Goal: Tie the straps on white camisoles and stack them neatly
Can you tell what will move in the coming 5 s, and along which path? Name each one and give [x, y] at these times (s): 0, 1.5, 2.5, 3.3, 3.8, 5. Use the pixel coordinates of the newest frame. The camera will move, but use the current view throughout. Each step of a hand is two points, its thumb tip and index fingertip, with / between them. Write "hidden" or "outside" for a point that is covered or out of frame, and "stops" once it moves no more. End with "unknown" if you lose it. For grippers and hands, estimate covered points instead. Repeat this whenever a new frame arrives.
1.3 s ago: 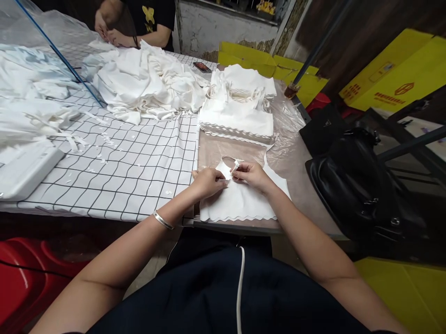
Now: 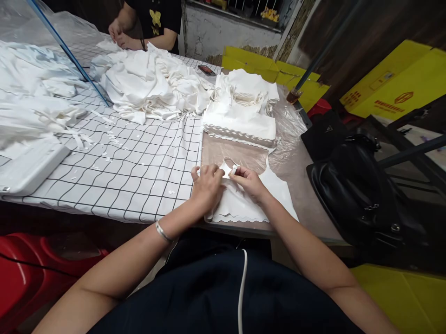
left hand: [225, 188]/[226, 182] [201, 220]/[212, 197] [283, 247]/[289, 220] [302, 187]/[309, 192] [277, 176]/[272, 179] [266, 197]/[260, 198]
right hand: [227, 176]/[230, 175] [288, 213]/[287, 217] [297, 123]/[298, 120] [316, 212]/[309, 205] [292, 187]/[283, 194] [269, 194]/[271, 190]

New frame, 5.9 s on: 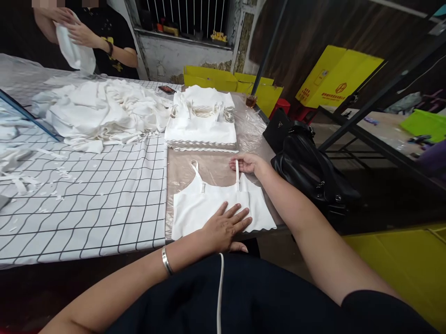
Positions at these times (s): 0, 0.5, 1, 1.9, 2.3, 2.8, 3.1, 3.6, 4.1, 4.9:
white camisole: [220, 208] [223, 207] [224, 193] [204, 127] [202, 126] [203, 131] stops
white camisole: hidden hidden hidden hidden hidden [77, 115] [76, 107] [173, 188] [218, 208] [219, 207]
left hand: [250, 252]/[253, 220] [178, 216]/[168, 223] [169, 181]/[158, 183] [174, 131]/[174, 128] [189, 134]/[190, 130] [97, 120]/[90, 121] [76, 82]/[65, 89] [199, 165]/[191, 168] [198, 184]/[193, 185] [172, 205]/[178, 201]

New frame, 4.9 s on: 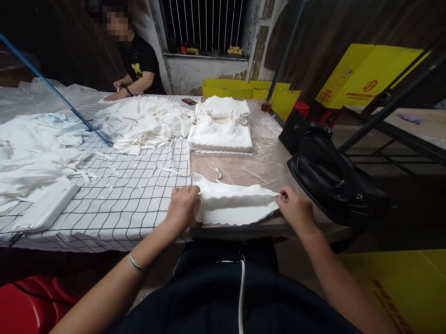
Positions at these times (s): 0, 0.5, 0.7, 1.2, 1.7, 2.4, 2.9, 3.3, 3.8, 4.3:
white camisole: [236, 203] [243, 94] [243, 106] [237, 203] [236, 207] [231, 210] [228, 208] [229, 208] [228, 208] [221, 208]
right hand: [280, 196]/[277, 196] [308, 94]/[312, 96] [304, 124]/[309, 123] [284, 217]/[289, 217] [275, 205]/[277, 207] [270, 208]/[271, 211] [262, 214]/[257, 205] [204, 238]/[196, 210] [204, 244]/[195, 214] [218, 160]/[215, 169]

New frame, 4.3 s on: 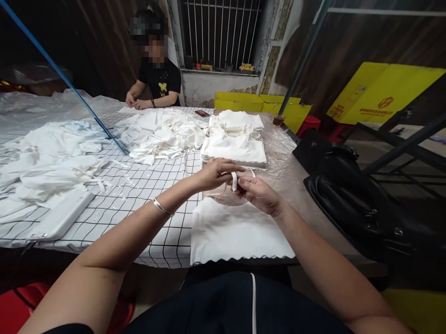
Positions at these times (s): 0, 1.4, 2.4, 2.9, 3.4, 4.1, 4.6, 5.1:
left hand: [230, 175]/[245, 173] [228, 220]/[225, 220] [226, 218]/[224, 218] [223, 264]/[225, 233] [199, 227]/[198, 220] [255, 189]/[252, 185] [262, 183]/[264, 177] [253, 167]/[253, 162]
right hand: [238, 179]/[233, 187] [226, 211]/[234, 205] [228, 213]/[230, 209] [205, 176]/[204, 177] [259, 216]/[259, 211] [249, 235]/[245, 220] stops

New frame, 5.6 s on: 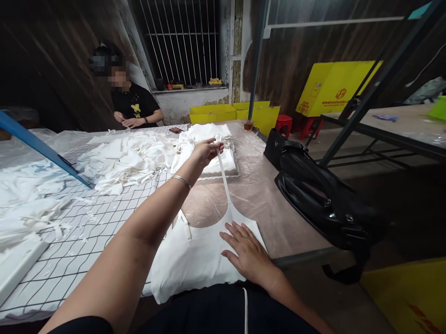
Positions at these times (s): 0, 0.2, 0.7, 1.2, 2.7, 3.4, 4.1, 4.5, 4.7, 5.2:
white camisole: [206, 255] [205, 256] [209, 256] [209, 257] [210, 254] [207, 253] [208, 256] [210, 256] [209, 256] [198, 222]
left hand: [221, 145]/[215, 138] [231, 152]/[226, 133] [233, 182]/[234, 152] [230, 194]/[234, 166] [233, 235]/[230, 237] [249, 281]/[247, 251] [141, 289]/[138, 298] [164, 286]/[160, 293] [163, 290]/[164, 297] [143, 210]/[139, 219]
right hand: [222, 252]/[218, 234] [226, 246]/[222, 233] [248, 188]/[241, 190] [229, 206]/[234, 208] [234, 229]/[237, 230] [227, 211]/[234, 205] [256, 223]/[270, 223] [262, 245]/[268, 250] [257, 246]/[267, 250] [246, 188]/[258, 186]

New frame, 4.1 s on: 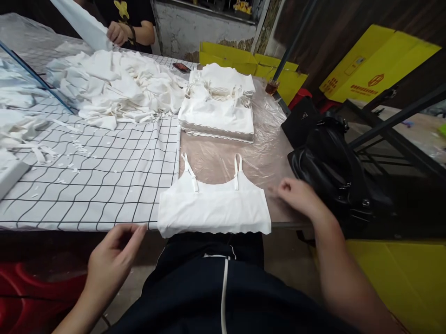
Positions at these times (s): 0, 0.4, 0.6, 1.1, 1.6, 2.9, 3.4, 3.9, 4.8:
white camisole: [214, 209] [217, 210] [216, 209] [222, 175] [221, 68] [220, 112] [220, 99] stops
white camisole: hidden hidden hidden hidden hidden hidden [125, 91] [113, 38] [228, 151]
left hand: [149, 225]/[144, 231] [172, 226]/[166, 231] [172, 229]/[169, 234] [158, 147]/[152, 157] [176, 71]/[173, 71] [203, 105]/[198, 98] [136, 90]/[126, 87] outside [203, 112]/[195, 106]
right hand: [265, 189]/[279, 192] [265, 209]/[269, 213] [260, 209]/[268, 213] [276, 152]/[287, 152] [256, 93]/[266, 88] [234, 110]/[240, 105] [250, 172]/[256, 153] unknown

